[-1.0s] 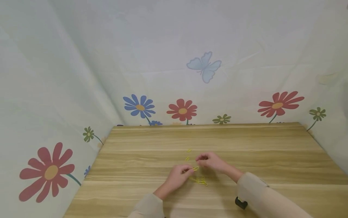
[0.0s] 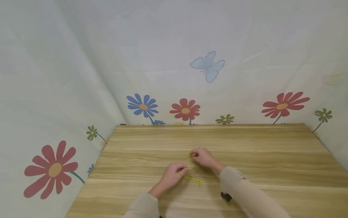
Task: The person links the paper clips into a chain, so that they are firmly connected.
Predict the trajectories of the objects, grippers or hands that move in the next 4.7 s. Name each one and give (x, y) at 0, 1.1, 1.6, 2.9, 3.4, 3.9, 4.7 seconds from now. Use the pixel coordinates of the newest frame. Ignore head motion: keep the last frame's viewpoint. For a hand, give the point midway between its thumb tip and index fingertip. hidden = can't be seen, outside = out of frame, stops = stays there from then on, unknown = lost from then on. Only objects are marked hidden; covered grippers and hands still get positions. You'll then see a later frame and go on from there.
yellow paper clip: (190, 159) (193, 160) (193, 161) (197, 163) (197, 165) stops
right hand: (187, 156) (190, 159) (190, 159) (195, 160) (194, 162) (194, 162) (197, 163)

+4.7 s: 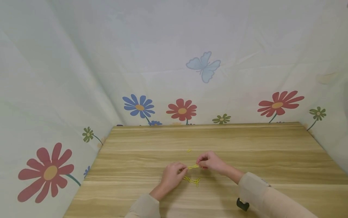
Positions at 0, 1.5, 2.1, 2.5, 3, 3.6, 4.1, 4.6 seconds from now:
yellow paper clip: (196, 166) (193, 167) (187, 164) (182, 164) stops
left hand: (184, 167) (188, 167) (182, 165) (177, 164) stops
right hand: (194, 163) (190, 165) (190, 159) (191, 151) (188, 148) (187, 151) (190, 154) (190, 154)

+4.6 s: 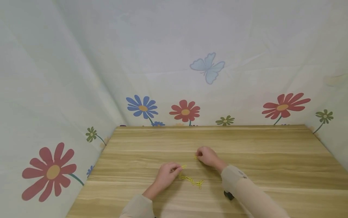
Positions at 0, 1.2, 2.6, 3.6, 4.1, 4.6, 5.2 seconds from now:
yellow paper clip chain: (190, 180) (191, 180) (191, 180) (192, 180) (193, 180) (192, 176) (182, 165)
yellow paper clip: (196, 157) (196, 157) (194, 163) (195, 165) (195, 164) (193, 157) hidden
left hand: (179, 167) (184, 165) (185, 166) (188, 168) (191, 165) (188, 157) (173, 144)
right hand: (193, 156) (195, 156) (193, 162) (193, 162) (193, 162) (194, 160) (199, 160)

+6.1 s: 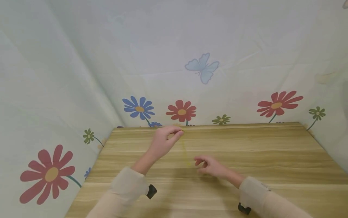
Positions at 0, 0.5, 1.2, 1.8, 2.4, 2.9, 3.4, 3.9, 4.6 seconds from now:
yellow paper clip chain: (185, 151) (194, 155) (189, 156) (189, 161) (193, 171) (197, 176) (200, 176) (200, 176) (201, 173)
left hand: (180, 132) (188, 135) (166, 140) (165, 145) (175, 155) (180, 158) (183, 161) (187, 164) (190, 166)
right hand: (191, 163) (189, 171) (205, 168) (210, 168) (209, 165) (207, 166) (205, 167) (202, 163) (199, 161)

